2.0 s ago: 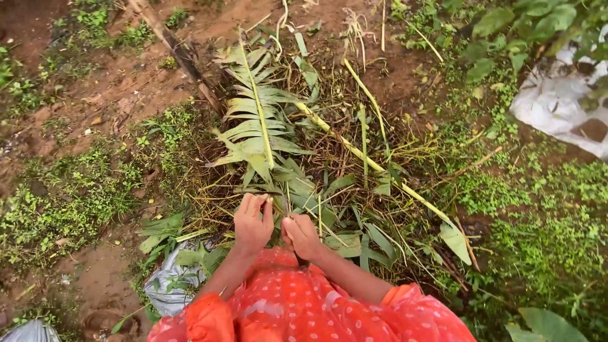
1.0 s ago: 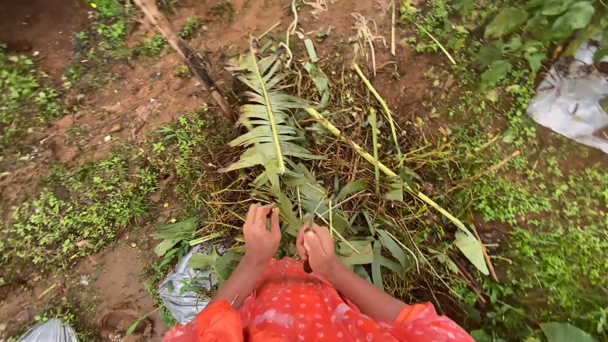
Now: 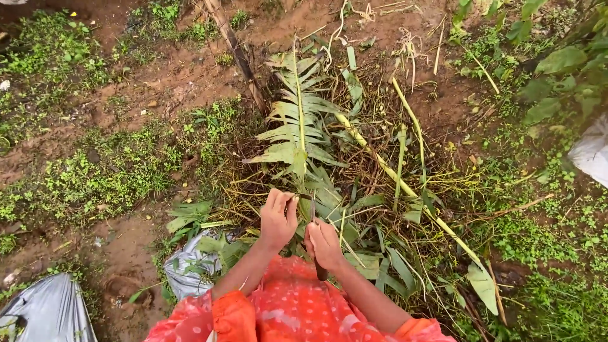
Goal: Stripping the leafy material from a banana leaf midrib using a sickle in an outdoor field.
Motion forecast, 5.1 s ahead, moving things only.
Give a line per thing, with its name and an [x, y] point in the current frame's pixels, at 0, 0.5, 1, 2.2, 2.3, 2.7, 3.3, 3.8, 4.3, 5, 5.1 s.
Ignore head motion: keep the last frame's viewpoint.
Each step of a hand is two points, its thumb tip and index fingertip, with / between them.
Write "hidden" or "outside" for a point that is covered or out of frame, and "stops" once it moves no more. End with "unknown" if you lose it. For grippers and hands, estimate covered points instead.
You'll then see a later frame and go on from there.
sickle with wooden handle: [313, 218] [313, 216] [311, 215] [312, 226] [310, 224] [308, 226] [312, 229] [306, 229] [303, 225] [301, 223] [301, 229]
green banana leaf midrib: [300, 197] [296, 195] [298, 201] [310, 197] [308, 198] [302, 204] [307, 206] [297, 203] [301, 198] [294, 198] [289, 202]
left hand: [295, 196]/[293, 199] [287, 189]/[287, 192] [283, 185]/[288, 185] [275, 192]/[275, 192] [275, 191]/[276, 191] [279, 186]/[281, 184] [271, 187]/[270, 186] [252, 183]/[254, 186] [260, 190]/[258, 191] [248, 190]/[247, 191] [240, 188]/[238, 193]
right hand: [310, 220]/[307, 241] [310, 222]/[307, 243] [306, 219]/[306, 240] [301, 239]/[294, 248] [299, 236]/[294, 246] [300, 235]/[296, 246] [305, 238]/[301, 248] [302, 240]/[299, 249] [297, 236]/[293, 248] stops

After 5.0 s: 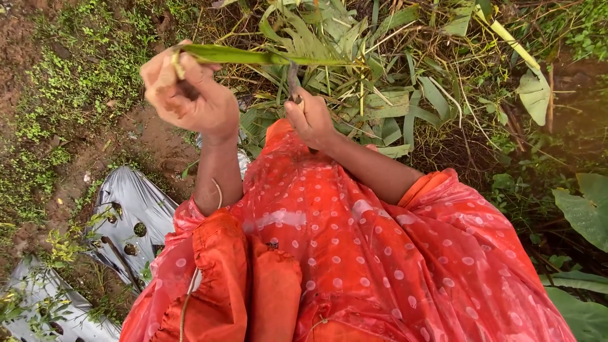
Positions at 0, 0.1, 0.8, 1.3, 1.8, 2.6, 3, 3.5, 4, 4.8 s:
sickle with wooden handle: [294, 85] [298, 91] [303, 95] [293, 95] [313, 67] [314, 83] [308, 84] [329, 77] [316, 78] [328, 80]
green banana leaf midrib: [258, 58] [252, 66] [240, 73] [235, 73] [257, 71] [292, 82] [293, 82] [280, 78] [270, 65] [231, 94]
left hand: [181, 64]/[179, 67] [165, 65]/[167, 74] [141, 67]/[140, 77] [122, 58]/[103, 69] [182, 69]/[179, 72] [293, 98]/[275, 69] [300, 104]/[289, 87] [281, 81]/[280, 68] [274, 69]/[269, 63] [253, 91]/[247, 85]
right hand: [289, 103]/[290, 115] [296, 102]/[298, 112] [299, 108]/[305, 118] [288, 111]/[289, 127] [291, 94]/[295, 76] [301, 110]/[305, 100] [296, 115]/[304, 107] [314, 94]/[318, 95] [315, 93]/[314, 98] [330, 91]/[326, 103]

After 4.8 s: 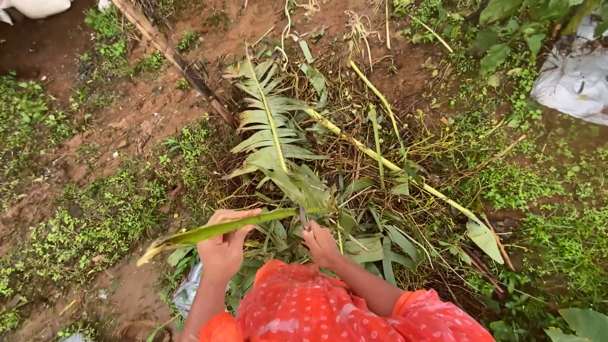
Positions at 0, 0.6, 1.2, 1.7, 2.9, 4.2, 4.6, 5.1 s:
sickle with wooden handle: [305, 220] [311, 214] [324, 215] [339, 212] [328, 215] [236, 158] [232, 174] [231, 176]
green banana leaf midrib: [237, 223] [221, 219] [174, 219] [154, 218] [234, 188] [188, 150] [114, 157] [136, 175]
left hand: [253, 222]/[249, 217] [237, 218]/[236, 213] [195, 218]/[188, 213] [160, 217]/[153, 212] [224, 187]/[223, 182] [183, 151]/[183, 148] [107, 157]/[99, 149] [196, 189]/[198, 178]
right hand: [307, 228]/[304, 238] [308, 225]/[308, 228] [323, 225]/[323, 228] [342, 228]/[341, 229] [317, 229]/[320, 226] [220, 176]/[231, 162] [224, 192]/[232, 188] [225, 197]/[233, 193]

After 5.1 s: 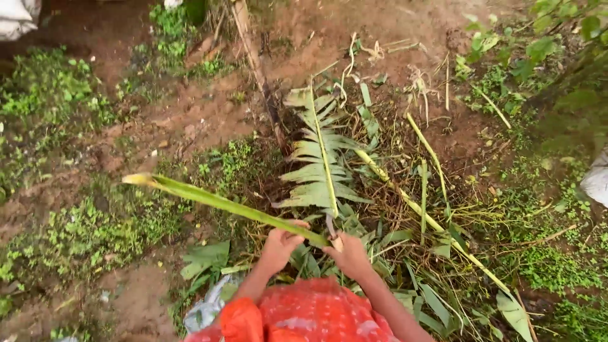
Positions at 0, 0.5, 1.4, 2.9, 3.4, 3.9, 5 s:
sickle with wooden handle: [331, 228] [355, 244] [359, 252] [341, 266] stops
green banana leaf midrib: [242, 210] [289, 187] [290, 200] [283, 198] [286, 193] [294, 191] [271, 210]
left hand: [303, 239]/[307, 227] [326, 230]/[338, 231] [282, 232]/[275, 234] [320, 245]/[325, 242] [322, 241]/[322, 244] [313, 238]/[316, 239] [315, 240]/[321, 227]
right hand: [324, 249]/[329, 245] [344, 259]/[351, 262] [343, 271]/[355, 276] [328, 283]/[337, 285] [326, 283]/[333, 282] stops

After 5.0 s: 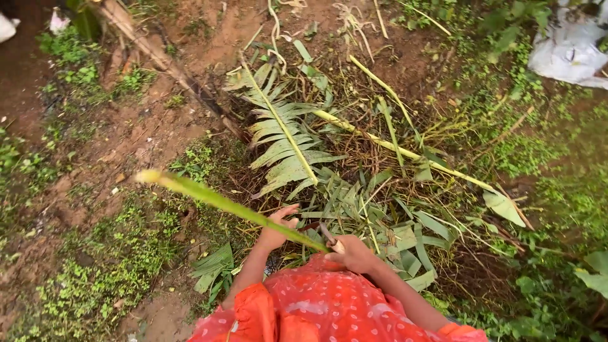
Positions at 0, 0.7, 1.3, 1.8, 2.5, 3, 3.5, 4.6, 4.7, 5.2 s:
sickle with wooden handle: [329, 236] [327, 232] [326, 236] [327, 237] [330, 227] [305, 232] [367, 112] [356, 229] [356, 232] [322, 212]
green banana leaf midrib: [242, 211] [256, 195] [246, 200] [250, 196] [259, 183] [220, 229] [198, 245] [233, 230] [233, 230] [209, 231]
left hand: [297, 222]/[298, 207] [298, 222]/[305, 223] [302, 232]/[305, 226] [301, 229]/[302, 217] [298, 238]/[303, 224] [287, 243]/[292, 242] [255, 248]/[259, 248] [271, 249]/[268, 247] [272, 249]/[270, 248] [262, 235]/[264, 230]
right hand: [323, 261]/[328, 254] [319, 253]/[322, 253] [316, 262]/[322, 255] [319, 264]/[325, 256] [319, 249]/[322, 243] [306, 251]/[305, 241] [355, 133]/[358, 129] [353, 240]/[358, 245] [353, 242]/[360, 247] [326, 226]/[325, 225]

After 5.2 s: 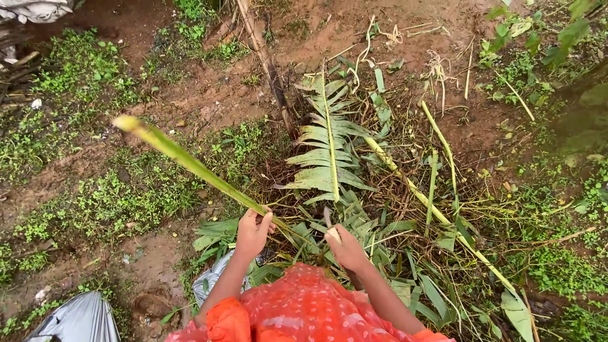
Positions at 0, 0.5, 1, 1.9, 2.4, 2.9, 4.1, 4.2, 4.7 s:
sickle with wooden handle: [329, 221] [313, 217] [321, 225] [337, 238] [336, 237] [333, 239] [384, 175] [352, 175] [337, 179]
green banana leaf midrib: [228, 189] [236, 230] [259, 203] [284, 206] [286, 203] [280, 206] [305, 161] [306, 162] [306, 171]
left hand: [268, 214]/[271, 211] [290, 228]/[293, 227] [315, 255]/[316, 252] [333, 253]/[334, 267] [328, 251]/[317, 276] [325, 251]/[321, 259] [315, 157]/[317, 156] [316, 157]/[318, 155] [316, 166]/[315, 165]
right hand: [326, 235]/[326, 235] [303, 237]/[307, 235] [315, 248]/[319, 248] [335, 260]/[332, 257] [325, 266]/[331, 263] [324, 267]/[329, 264] [366, 195]/[366, 191] [342, 202]/[345, 200] [331, 204]/[345, 200]

